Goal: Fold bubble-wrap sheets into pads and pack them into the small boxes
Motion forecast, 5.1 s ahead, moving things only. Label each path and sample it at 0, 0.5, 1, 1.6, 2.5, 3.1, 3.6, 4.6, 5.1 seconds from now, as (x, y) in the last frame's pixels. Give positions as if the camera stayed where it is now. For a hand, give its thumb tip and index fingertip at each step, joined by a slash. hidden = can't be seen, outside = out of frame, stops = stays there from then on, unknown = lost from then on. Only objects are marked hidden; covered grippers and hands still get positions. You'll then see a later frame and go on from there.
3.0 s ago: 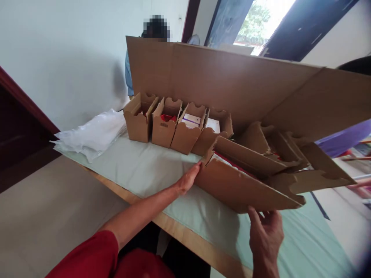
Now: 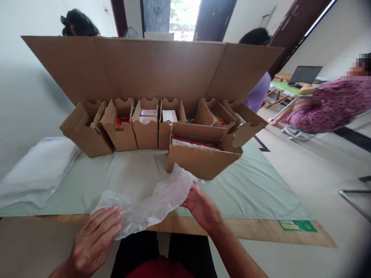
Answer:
crinkled bubble-wrap sheet: (148, 207) (169, 199) (164, 201) (146, 196) (141, 197) (147, 205) (148, 197) (152, 195) (146, 208)
left hand: (108, 230)/(125, 225) (138, 220)/(148, 204) (158, 213)/(160, 194) (166, 239)/(159, 204) (149, 221)/(154, 206) (145, 226)/(150, 217) (143, 196)/(143, 199) (133, 206)/(127, 196) (147, 207)/(145, 192)
right hand: (194, 185)/(179, 180) (196, 200)/(195, 195) (197, 197)/(200, 186) (168, 193)/(171, 179) (171, 214)/(156, 202) (159, 238)/(151, 208) (155, 200)/(155, 188) (160, 193)/(165, 193) (163, 214)/(171, 190)

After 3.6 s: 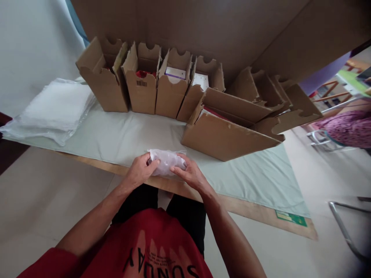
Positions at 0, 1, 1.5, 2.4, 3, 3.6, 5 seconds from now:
small cardboard box with red snack packets: (229, 127) (229, 127) (229, 127) (229, 127) (236, 131) (230, 134) (231, 133)
crinkled bubble-wrap sheet: (165, 162) (170, 161) (166, 168) (200, 197) outside (260, 115) (233, 114)
left hand: (159, 160)/(157, 163) (149, 166)/(143, 156) (167, 170)/(163, 157) (193, 178)/(198, 169) (233, 130)/(242, 129) (213, 144)/(229, 142) (231, 116)/(217, 127)
right hand: (170, 167)/(170, 156) (178, 162)/(181, 163) (182, 180)/(193, 161) (200, 201)/(192, 175) outside (262, 112)/(263, 111) (231, 108)/(227, 110)

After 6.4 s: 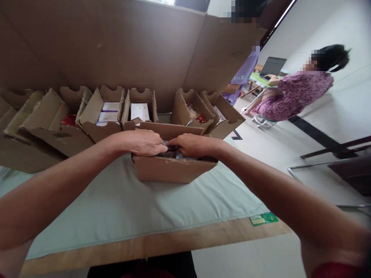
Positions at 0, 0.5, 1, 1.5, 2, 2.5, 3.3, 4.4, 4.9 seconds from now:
small cardboard box with red snack packets: (173, 158) (173, 158) (173, 158) (172, 159) (131, 189) (109, 180) (194, 186) (186, 159) (188, 149)
crinkled bubble-wrap sheet: (170, 151) (169, 146) (165, 146) (165, 146) (116, 182) (65, 177) (184, 174) (186, 150) (189, 140)
right hand: (180, 149)/(167, 151) (183, 144)/(173, 148) (203, 136)/(193, 132) (192, 180)/(192, 161) (163, 210)/(166, 188) (157, 238)/(164, 197) (206, 237)/(216, 207) (189, 196)/(193, 176) (191, 183)/(194, 167)

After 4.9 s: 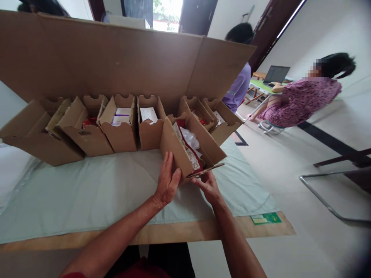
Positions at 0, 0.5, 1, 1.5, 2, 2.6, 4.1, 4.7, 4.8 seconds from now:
small cardboard box with red snack packets: (189, 148) (192, 145) (186, 157) (186, 157) (182, 158) (178, 133) (172, 117) stops
crinkled bubble-wrap sheet: (190, 139) (192, 135) (187, 146) (187, 147) (184, 148) (178, 124) (175, 112) stops
left hand: (178, 168)/(171, 152) (172, 162)/(169, 145) (158, 142)/(157, 127) (143, 127)/(146, 123) (173, 198)/(166, 172) (172, 158)/(165, 140) (167, 172)/(168, 156) (119, 217)/(127, 202) (116, 219)/(123, 205)
right hand: (192, 177)/(195, 165) (187, 175)/(193, 165) (187, 187)/(194, 179) (185, 187)/(193, 178) (185, 186)/(191, 175) (182, 152)/(187, 149) (192, 133)/(190, 126) (153, 123)/(151, 122) (154, 125)/(152, 127)

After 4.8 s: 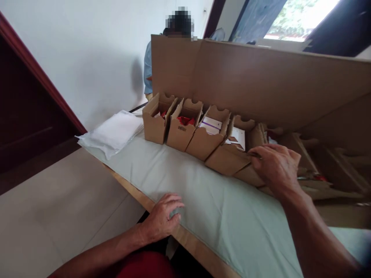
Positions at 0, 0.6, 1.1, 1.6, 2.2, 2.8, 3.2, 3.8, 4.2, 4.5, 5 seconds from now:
small cardboard box with white carton: (233, 148) (267, 229) (282, 219) (295, 224) (297, 225) (301, 226) (277, 208) stops
clear bubble-wrap sheet: hidden hidden hidden hidden hidden hidden hidden (112, 130) (107, 148) (129, 234) (176, 213)
left hand: (175, 214)/(185, 207) (206, 209)/(205, 181) (228, 217)/(224, 189) (228, 207)/(231, 181) (251, 204)/(256, 189) (250, 203)/(258, 182) (164, 176)/(167, 166) (120, 142)/(122, 142) (128, 159)/(130, 160) (162, 236)/(164, 240) (143, 239)/(148, 249)
right hand: (251, 154)/(246, 155) outside (313, 271)/(307, 256) (364, 252)/(353, 234) (295, 230)/(267, 194) (316, 218)/(306, 208) (235, 243)/(230, 227) (226, 223)/(224, 214) (197, 218)/(194, 211) (165, 188)/(162, 189) (206, 207)/(207, 206)

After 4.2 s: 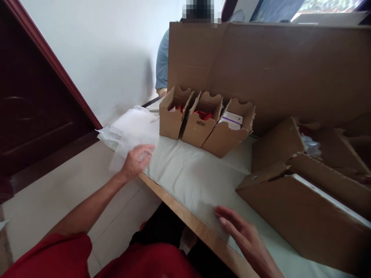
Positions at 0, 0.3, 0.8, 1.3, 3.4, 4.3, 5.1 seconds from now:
clear bubble-wrap sheet: (133, 143) (162, 227) (211, 211) (206, 209) (200, 199) (200, 199) (193, 197)
whitish bubble-wrap sheet: hidden hidden hidden hidden (137, 124) (195, 183) (195, 193)
left hand: (148, 155)/(151, 155) (186, 232)/(188, 236) (170, 233)/(175, 243) (156, 195)/(160, 198) (126, 125)/(127, 123) (156, 189)/(161, 196) (162, 187)/(168, 191)
right hand: (220, 217)/(215, 209) (187, 185)/(182, 186) (233, 208)/(233, 207) (220, 242)/(217, 248) unknown

